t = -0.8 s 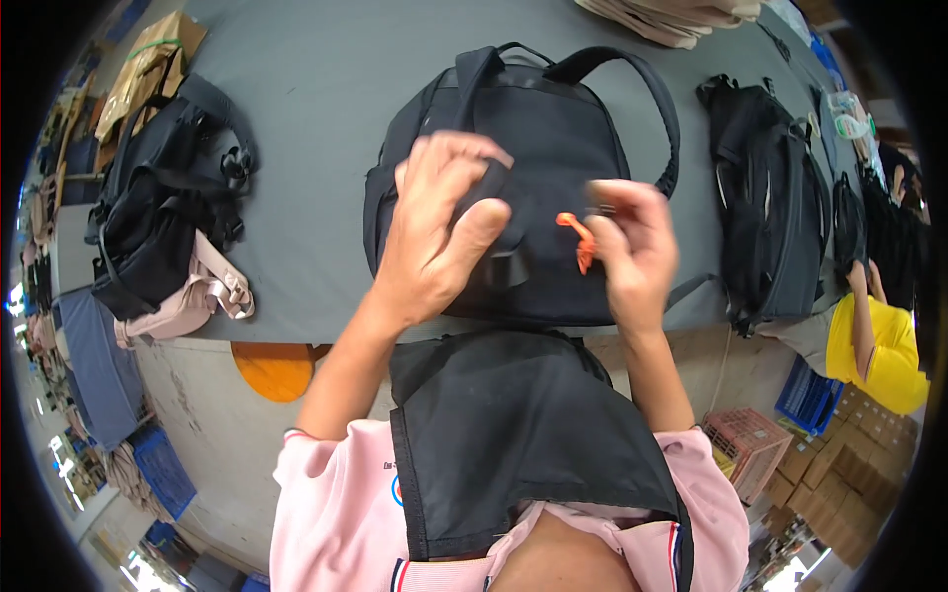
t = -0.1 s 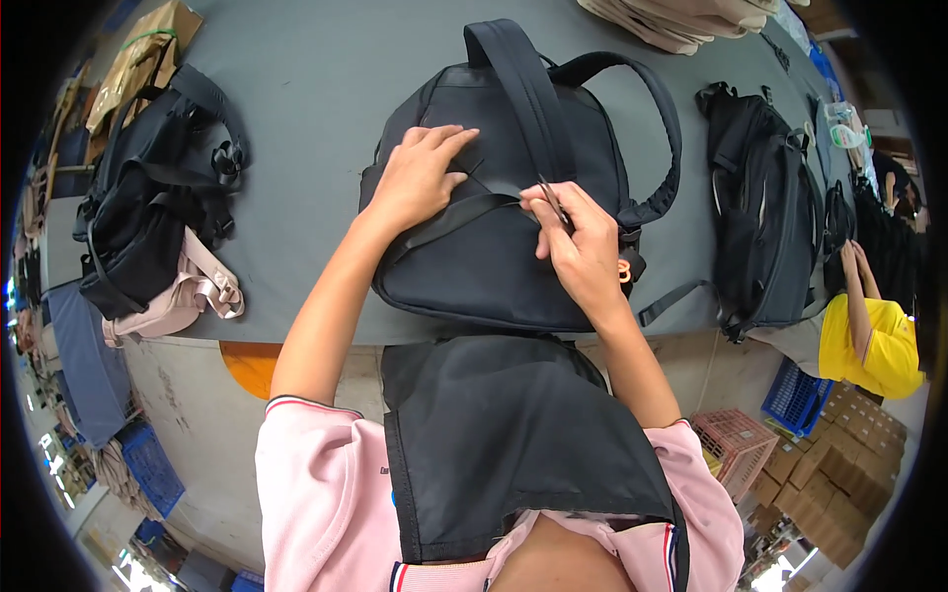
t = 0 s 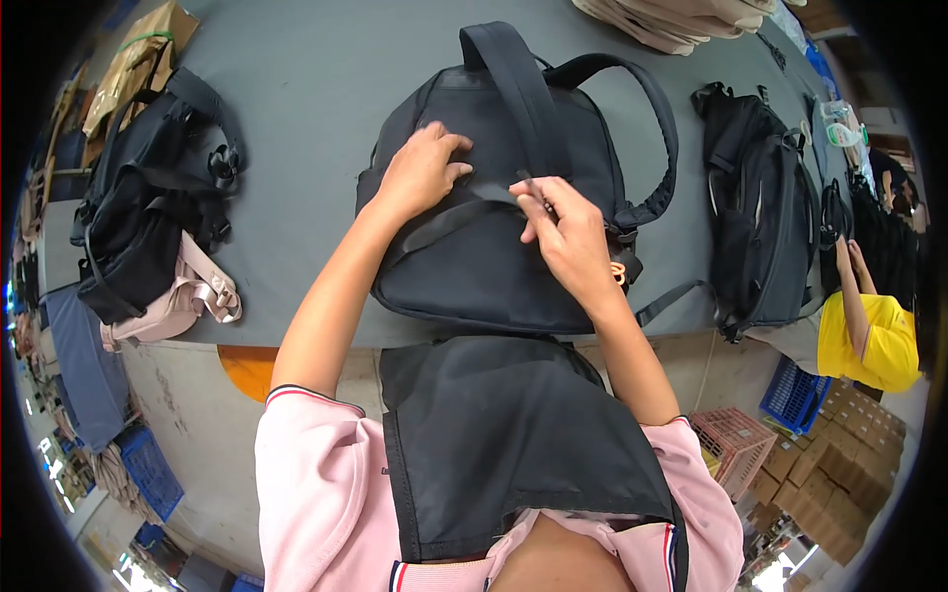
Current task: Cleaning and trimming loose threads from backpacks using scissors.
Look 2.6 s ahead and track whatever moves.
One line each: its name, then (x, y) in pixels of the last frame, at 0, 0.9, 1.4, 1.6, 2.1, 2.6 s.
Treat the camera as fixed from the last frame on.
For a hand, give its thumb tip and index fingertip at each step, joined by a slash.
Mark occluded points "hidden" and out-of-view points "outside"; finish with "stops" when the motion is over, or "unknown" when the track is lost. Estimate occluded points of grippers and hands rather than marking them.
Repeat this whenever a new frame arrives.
small black thread snips: (539, 198) (562, 236) (569, 260) (567, 256) (560, 260) (568, 257)
left hand: (461, 172)/(467, 148) (531, 263)/(527, 198) (531, 258)/(523, 197) (530, 259)/(520, 198) (521, 256)/(508, 192) (520, 254)/(507, 202)
right hand: (527, 206)/(526, 195) (545, 237)/(550, 224) (555, 271)/(576, 241) (558, 268)/(574, 238) (552, 270)/(565, 242) (560, 269)/(566, 245)

